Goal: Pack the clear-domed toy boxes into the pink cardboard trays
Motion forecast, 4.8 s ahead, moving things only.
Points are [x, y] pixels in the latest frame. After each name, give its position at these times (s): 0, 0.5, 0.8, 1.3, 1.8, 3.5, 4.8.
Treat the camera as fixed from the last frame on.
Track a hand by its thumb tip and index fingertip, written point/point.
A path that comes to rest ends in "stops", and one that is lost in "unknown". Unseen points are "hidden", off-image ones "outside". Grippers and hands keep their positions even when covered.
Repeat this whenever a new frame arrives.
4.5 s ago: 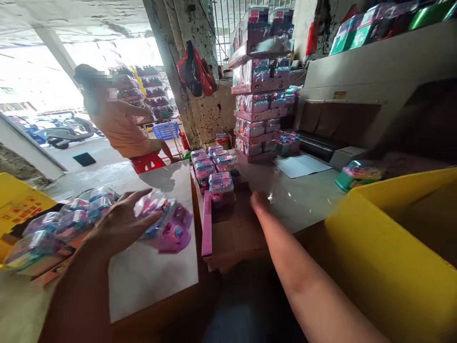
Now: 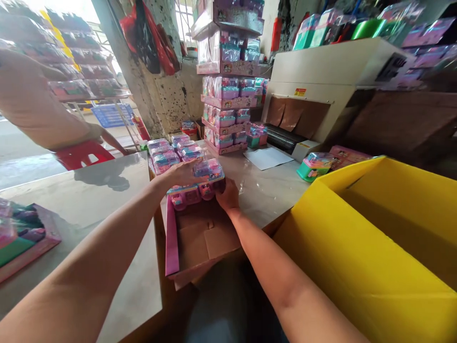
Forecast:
pink toy box with clear dome: [184, 194] [184, 194] [184, 194] [184, 194] [184, 193] [167, 193] [179, 191]
left hand: [205, 181]/[200, 159] [218, 181]/[218, 156] [219, 185]/[220, 168] [226, 184]/[225, 164] [189, 191]/[193, 167] [171, 216]/[171, 215] unknown
right hand: [217, 187]/[221, 178] [231, 189]/[227, 186] [230, 189]/[228, 190] [225, 189]/[226, 183] [204, 196]/[194, 187] [169, 198]/[175, 175] [178, 198]/[181, 178]

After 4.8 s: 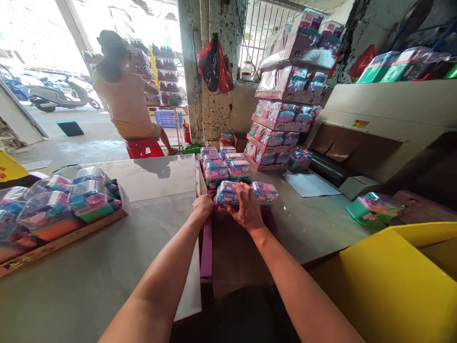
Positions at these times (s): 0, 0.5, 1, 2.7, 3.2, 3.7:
pink toy box with clear dome: [228, 197] [219, 192] [223, 193] [237, 187] stops
right hand: [226, 203]/[232, 185] [226, 200]/[232, 178] [245, 190]/[248, 178] unknown

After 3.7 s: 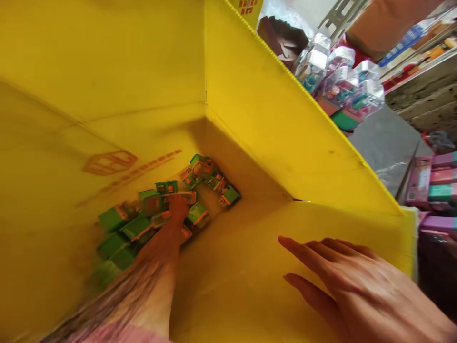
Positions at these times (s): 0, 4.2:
right hand: [294, 267]/[279, 241] outside

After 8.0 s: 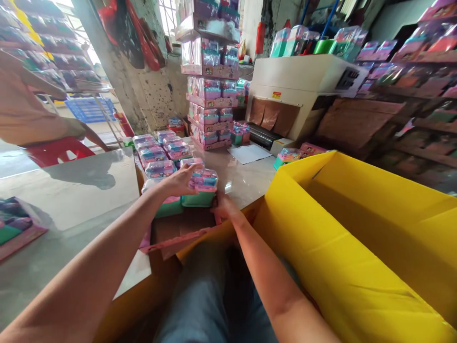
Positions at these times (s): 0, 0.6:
left hand: [198, 192]/[203, 166] [190, 199]/[197, 171]
right hand: [211, 208]/[211, 198] [194, 192]/[199, 168]

